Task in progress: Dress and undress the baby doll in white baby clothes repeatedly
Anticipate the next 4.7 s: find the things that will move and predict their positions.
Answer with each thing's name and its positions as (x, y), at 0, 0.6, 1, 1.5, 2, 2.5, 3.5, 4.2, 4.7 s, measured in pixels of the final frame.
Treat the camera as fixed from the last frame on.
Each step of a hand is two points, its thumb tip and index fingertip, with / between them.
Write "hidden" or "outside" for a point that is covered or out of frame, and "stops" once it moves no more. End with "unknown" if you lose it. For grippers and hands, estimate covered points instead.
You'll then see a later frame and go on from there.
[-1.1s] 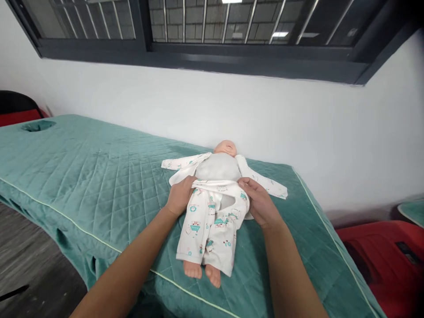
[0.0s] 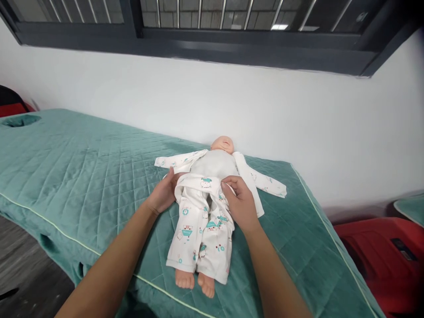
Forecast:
white printed baby pants: (202, 223) (202, 230) (203, 233) (203, 231) (206, 224) (205, 226) (206, 227) (208, 223) (209, 223)
left hand: (177, 169)/(194, 177) (189, 190)/(195, 188) (189, 201)/(195, 195) (191, 196)/(194, 187) (189, 180)/(183, 182) (190, 187)/(191, 188) (195, 186)/(197, 181) (196, 185)/(198, 183) (198, 183)/(198, 183)
right hand: (223, 184)/(222, 183) (223, 185)/(220, 191) (222, 188)/(223, 186) (224, 188)/(226, 184) (248, 178)/(249, 177) (236, 201)/(238, 196) (235, 197)/(235, 193) (236, 192)/(237, 191) (240, 192)/(243, 195)

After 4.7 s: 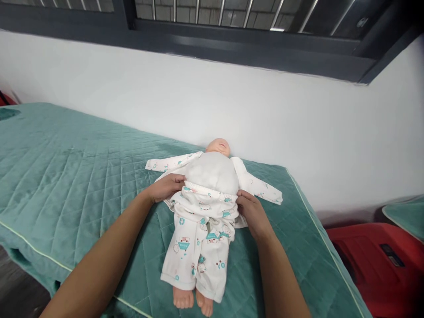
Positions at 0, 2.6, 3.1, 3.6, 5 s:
white printed baby pants: (201, 235) (202, 225) (203, 226) (203, 222) (204, 219)
left hand: (191, 190)/(191, 190) (194, 167)/(190, 171) (194, 168)/(191, 171) (195, 169)/(193, 171) (190, 163)/(193, 158)

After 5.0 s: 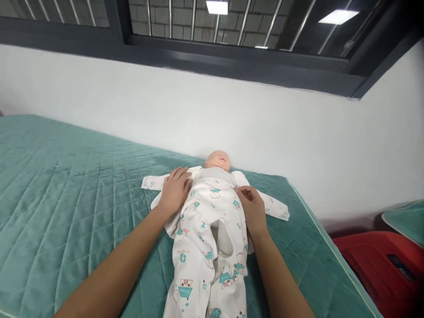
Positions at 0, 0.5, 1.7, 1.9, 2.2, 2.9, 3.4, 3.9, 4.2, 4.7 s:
left hand: (191, 180)/(193, 174) (193, 182)/(198, 174) (196, 184)/(197, 186) (199, 184)/(198, 187) (199, 186)/(195, 191) (195, 187)/(190, 192) (190, 199)/(192, 200) (190, 201)/(190, 203) (190, 196)/(188, 199) (189, 200)/(192, 200)
right hand: (237, 188)/(239, 191) (245, 194)/(249, 188) (237, 192)/(238, 195) (236, 191)/(237, 192) (236, 191)/(235, 195) (239, 193)/(241, 195) (241, 207)/(242, 213) (239, 212)/(239, 213) (240, 210)/(242, 213) (240, 210)/(235, 207)

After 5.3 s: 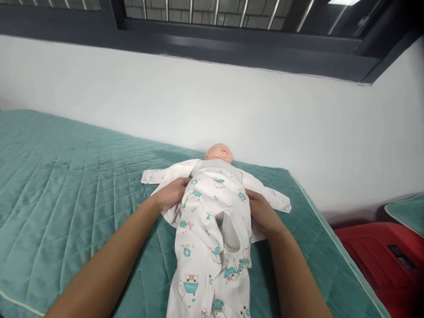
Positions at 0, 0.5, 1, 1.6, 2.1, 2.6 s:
left hand: (200, 192)/(205, 190) (200, 190)/(204, 187) (200, 193)/(203, 190) (203, 193)/(204, 190) (208, 190)/(208, 185) (205, 188)/(206, 179)
right hand: (235, 200)/(228, 193) (234, 198)/(227, 192) (234, 199)/(228, 195) (232, 200)/(226, 194) (237, 197)/(229, 193) (241, 196)/(240, 189)

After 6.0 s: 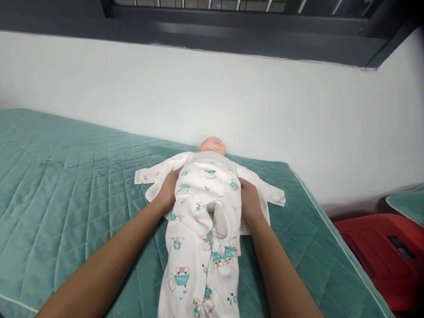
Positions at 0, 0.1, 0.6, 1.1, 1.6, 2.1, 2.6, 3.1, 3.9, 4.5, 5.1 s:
white printed baby pants: (203, 232) (204, 232) (203, 231) (202, 228) (202, 230) (203, 227) (201, 227) (202, 226) (202, 226) (204, 220) (203, 219)
left hand: (193, 180)/(195, 176) (195, 181)/(196, 176) (193, 178)/(195, 167) (196, 177)/(195, 172) (195, 163)/(198, 163) (204, 168)/(197, 170) (202, 169)/(198, 168) (203, 169)/(197, 170) (204, 166)/(197, 169) (200, 155)/(195, 159) (191, 155)/(192, 156)

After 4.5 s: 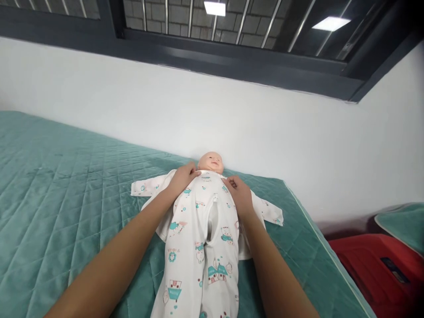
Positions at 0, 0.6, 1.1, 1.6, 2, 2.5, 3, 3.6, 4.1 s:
white printed baby pants: (202, 240) (201, 239) (200, 240) (199, 256) (196, 261) (189, 271) (189, 300) (196, 259) (192, 288)
left hand: (200, 170)/(194, 174) (191, 169)/(191, 170) (193, 183)/(199, 171) (163, 238)/(171, 218) outside outside outside outside outside
right hand: (224, 178)/(226, 184) (226, 177)/(227, 183) (228, 185)/(220, 175) (229, 264)/(229, 230) outside outside outside outside outside

